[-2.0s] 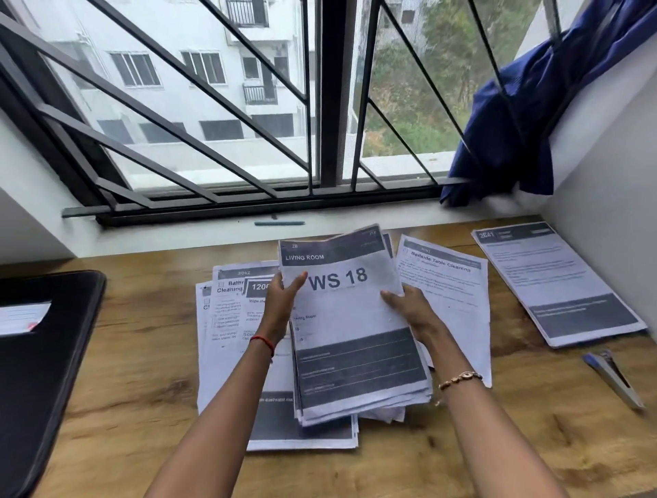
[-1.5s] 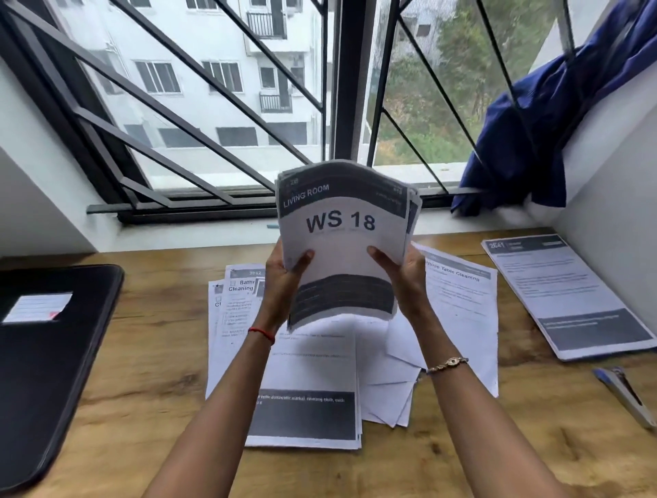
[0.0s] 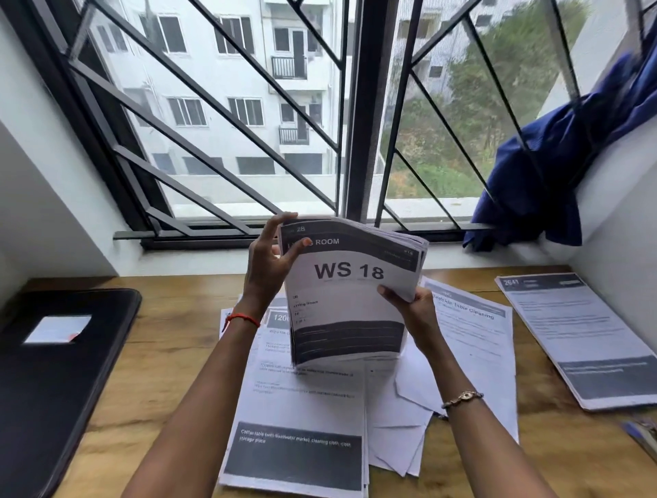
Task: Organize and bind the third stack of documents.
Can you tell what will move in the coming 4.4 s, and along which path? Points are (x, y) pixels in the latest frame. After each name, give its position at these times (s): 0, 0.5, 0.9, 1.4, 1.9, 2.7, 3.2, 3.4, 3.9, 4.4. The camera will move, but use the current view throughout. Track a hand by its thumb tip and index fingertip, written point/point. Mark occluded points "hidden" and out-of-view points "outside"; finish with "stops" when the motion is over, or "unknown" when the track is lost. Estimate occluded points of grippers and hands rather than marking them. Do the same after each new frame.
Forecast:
WS 18 document stack: (349, 293) (345, 306) (346, 359) (347, 381) (346, 384) (345, 387) (344, 389) (344, 390) (369, 387) (427, 407)
left hand: (308, 239)/(294, 215) (290, 222)/(280, 210) (296, 297)/(277, 277) (297, 315)/(271, 298) (291, 320)/(272, 302) (291, 320)/(277, 296) (283, 316)/(282, 311) (285, 315)/(279, 309) (322, 305)/(316, 289) (380, 310)/(382, 303)
right hand: (378, 289)/(381, 281) (376, 279)/(377, 278) (363, 325)/(368, 325) (366, 317)/(376, 303) (371, 320)/(377, 310) (372, 321)/(377, 310) (371, 321)/(377, 310) (372, 321)/(378, 312) (406, 327)/(409, 320) (472, 348)/(467, 343)

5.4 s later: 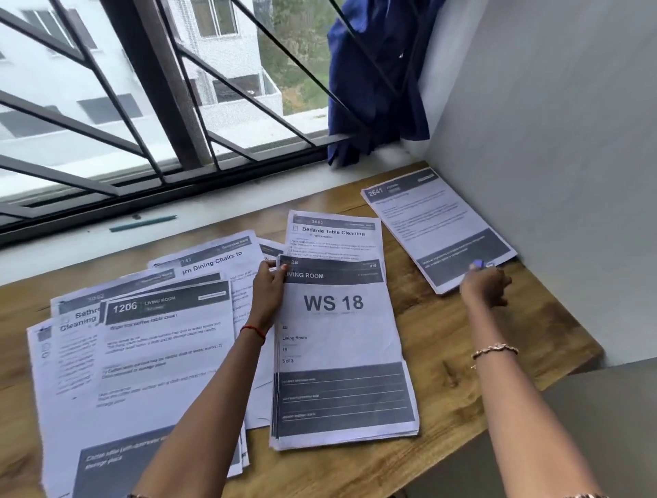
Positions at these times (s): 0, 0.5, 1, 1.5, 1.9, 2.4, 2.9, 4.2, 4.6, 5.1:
WS 18 document stack: (339, 349) (340, 347) (340, 347) (338, 347) (338, 349) (350, 344) (353, 346) stops
blue and silver stapler: (483, 269) (323, 241) (306, 255) (300, 260) (294, 264) (291, 271) (298, 272) (302, 272) (302, 273) (317, 262)
left hand: (285, 264)/(285, 267) (292, 264)/(291, 265) (292, 264)/(291, 260) (293, 264)/(291, 259) (309, 271)/(291, 262) (303, 274)/(299, 259) (310, 284)/(305, 269) (315, 279)/(307, 286) (316, 279)/(305, 286) (313, 273)/(303, 258)
right hand: (478, 269)/(480, 271) (315, 253)/(306, 235) (306, 263)/(294, 248) (301, 273)/(299, 259) (300, 273)/(295, 264) (298, 275)/(289, 268) (305, 279)/(298, 268) (307, 275)/(303, 265) (310, 276)/(313, 261) (320, 275)/(312, 260)

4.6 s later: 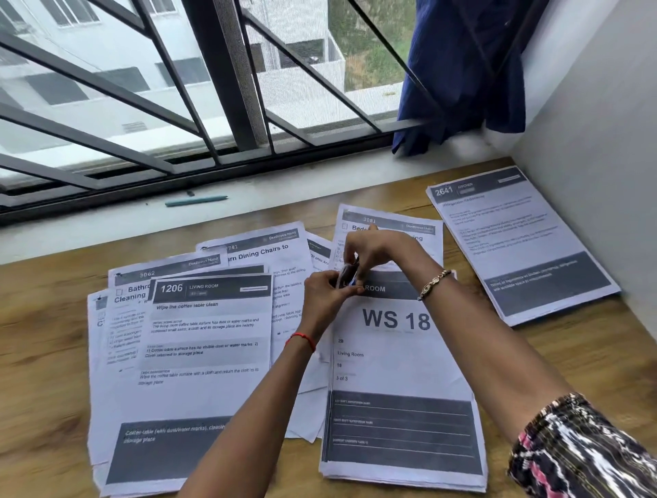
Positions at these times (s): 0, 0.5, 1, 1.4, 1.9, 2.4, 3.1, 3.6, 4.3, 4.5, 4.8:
WS 18 document stack: (398, 372) (399, 376) (399, 378) (393, 380) (383, 382) (384, 382) (388, 377) (379, 376) (382, 374) (389, 380) (403, 380)
blue and silver stapler: (348, 274) (367, 267) (364, 268) (360, 268) (358, 268) (348, 276) (351, 273) (364, 257) (543, 269) (588, 330) (611, 388)
left hand: (363, 287)/(351, 294) (362, 281)/(352, 261) (357, 277)/(360, 278) (354, 273)/(356, 280) (354, 273)/(345, 264) (364, 292)/(358, 293) (365, 296)/(362, 275) (353, 292)/(355, 289) (343, 273)/(349, 285) (349, 273)/(357, 285) (366, 267)/(373, 280)
right hand: (357, 282)/(362, 266) (369, 285)/(361, 265) (366, 289)/(355, 262) (358, 286)/(356, 266) (357, 289)/(356, 270) (352, 282)/(362, 273) (353, 286)/(350, 263) (355, 280)/(350, 249) (530, 267)/(554, 273) (565, 326)/(605, 341) (561, 351)/(601, 358)

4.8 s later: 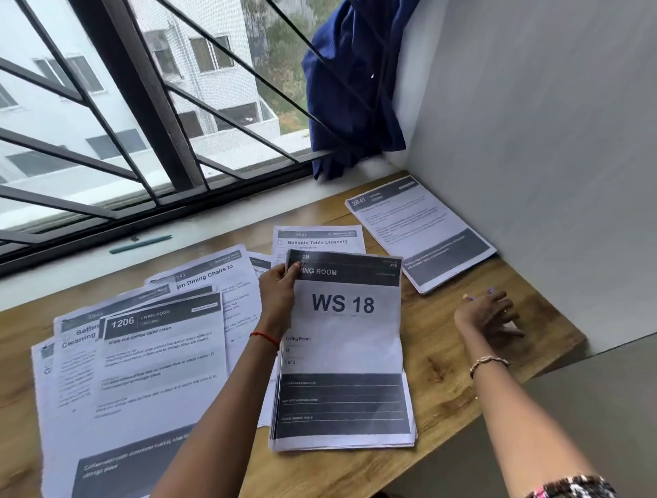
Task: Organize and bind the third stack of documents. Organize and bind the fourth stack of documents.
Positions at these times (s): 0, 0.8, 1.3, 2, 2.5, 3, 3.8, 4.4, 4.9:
WS 18 document stack: (342, 347) (398, 257) (415, 231) (421, 232) stops
blue and silver stapler: (505, 322) (494, 313) (488, 308) stops
Bedside Table Cleaning sheet: (319, 240) (319, 240) (319, 240) (319, 240) (325, 285) (315, 301) (154, 359) (147, 359) (149, 363)
Return Dining Chairs sheet: (228, 290) (228, 290) (228, 290) (228, 290) (228, 290) (228, 290) (228, 290) (234, 298) (205, 203)
left hand: (298, 263)/(305, 272) (333, 210)/(337, 212) (374, 224)/(374, 214) (407, 255)/(381, 234) (298, 263)/(280, 254) (274, 314)/(273, 296) (129, 373)/(126, 344) (116, 388)/(112, 355) (116, 362)/(116, 354)
right hand: (465, 303)/(493, 302) (439, 235)/(439, 228) (452, 209)/(454, 204) (436, 212)/(444, 198) (357, 237)/(362, 233) (354, 292)/(366, 280) (263, 305)/(280, 297) (256, 284)/(259, 289) (255, 186)/(252, 180)

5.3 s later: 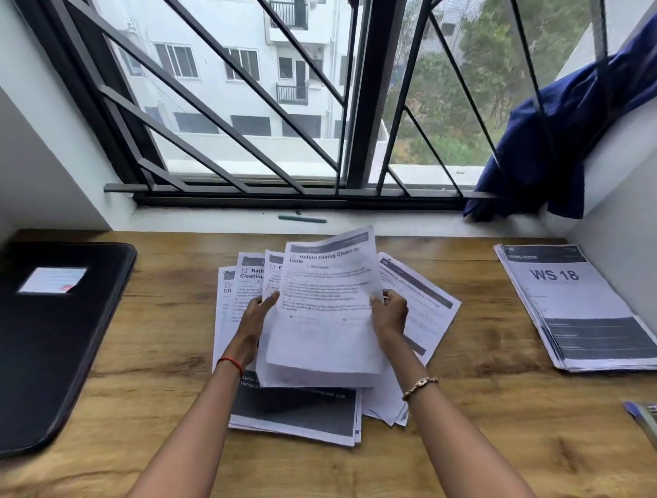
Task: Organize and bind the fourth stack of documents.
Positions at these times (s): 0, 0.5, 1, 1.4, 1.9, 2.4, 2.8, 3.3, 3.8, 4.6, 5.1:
Bedside Table Cleaning sheet: (271, 323) (269, 297) hidden hidden hidden hidden hidden hidden hidden hidden hidden
Return Dining Chairs sheet: (326, 303) (319, 319) (320, 325) (315, 329) (314, 352) (311, 363) (275, 327) (311, 323) (296, 308) (273, 300) (250, 302)
essential oil instruction sheet: (419, 313) (403, 326) (410, 303) (397, 213) (363, 248) (353, 266) (345, 310) (428, 352) (488, 323) stops
sheet with thin dark stripe: hidden hidden (382, 374) (382, 374) (382, 374) (382, 374) (382, 374) (382, 374) (382, 374) (417, 321) (407, 301)
left hand: (280, 289)/(278, 294) (272, 324)/(273, 301) (271, 333)/(283, 313) (276, 323)/(280, 313) (276, 324)/(282, 313) (278, 323)/(284, 313) (275, 322)/(282, 313) (271, 322)/(277, 313) (255, 311)/(260, 302) (234, 306)/(238, 297) (210, 310)/(215, 303)
right hand: (374, 297)/(370, 299) (411, 324)/(448, 317) (459, 273)/(456, 269) (472, 187)/(468, 181) (425, 212)/(420, 214) (406, 226)/(402, 226) (383, 264)/(378, 267) (466, 319)/(471, 309) (392, 283)/(404, 267) (416, 283)/(398, 270) (372, 300)/(371, 264)

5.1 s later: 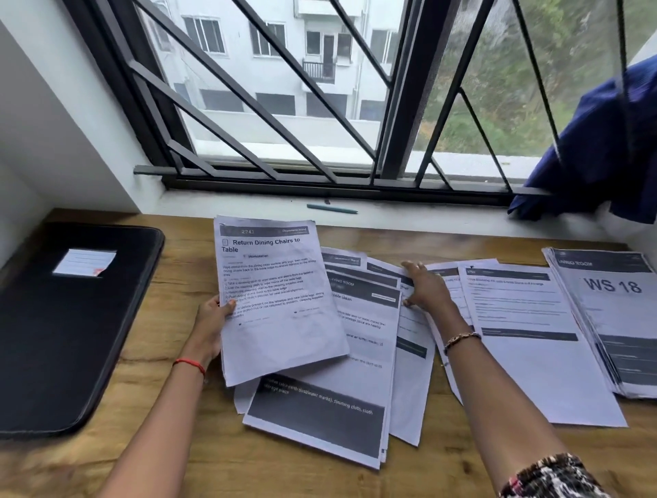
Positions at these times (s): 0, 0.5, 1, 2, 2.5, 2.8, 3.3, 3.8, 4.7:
Return Dining Chairs sheet: (277, 296) (249, 301) (240, 302) (234, 306) (181, 288) (178, 280) hidden hidden hidden
Bathroom Counter Cleaning sheet: (344, 259) (344, 259) (314, 269) (328, 155) (269, 269) (253, 325) (239, 321) (224, 313) (228, 315)
cleaning checklist sheet: (243, 396) (243, 396) (243, 396) (243, 396) (243, 396) (243, 396) (243, 396) (245, 326) (104, 235)
left hand: (236, 303)/(241, 295) (206, 310)/(213, 302) (197, 309)/(205, 301) (190, 313)/(198, 306) (184, 315)/(195, 307) (193, 298)/(199, 290) (198, 310)/(191, 292) (179, 304)/(173, 283) (181, 312)/(182, 291)
right hand: (404, 301)/(405, 262) (397, 278)/(391, 258) (329, 256)/(335, 235) (353, 92)/(345, 88) (283, 170)/(275, 171) (251, 235)/(244, 238) (254, 236)/(250, 223) (293, 269)/(296, 256) (333, 135)/(324, 123)

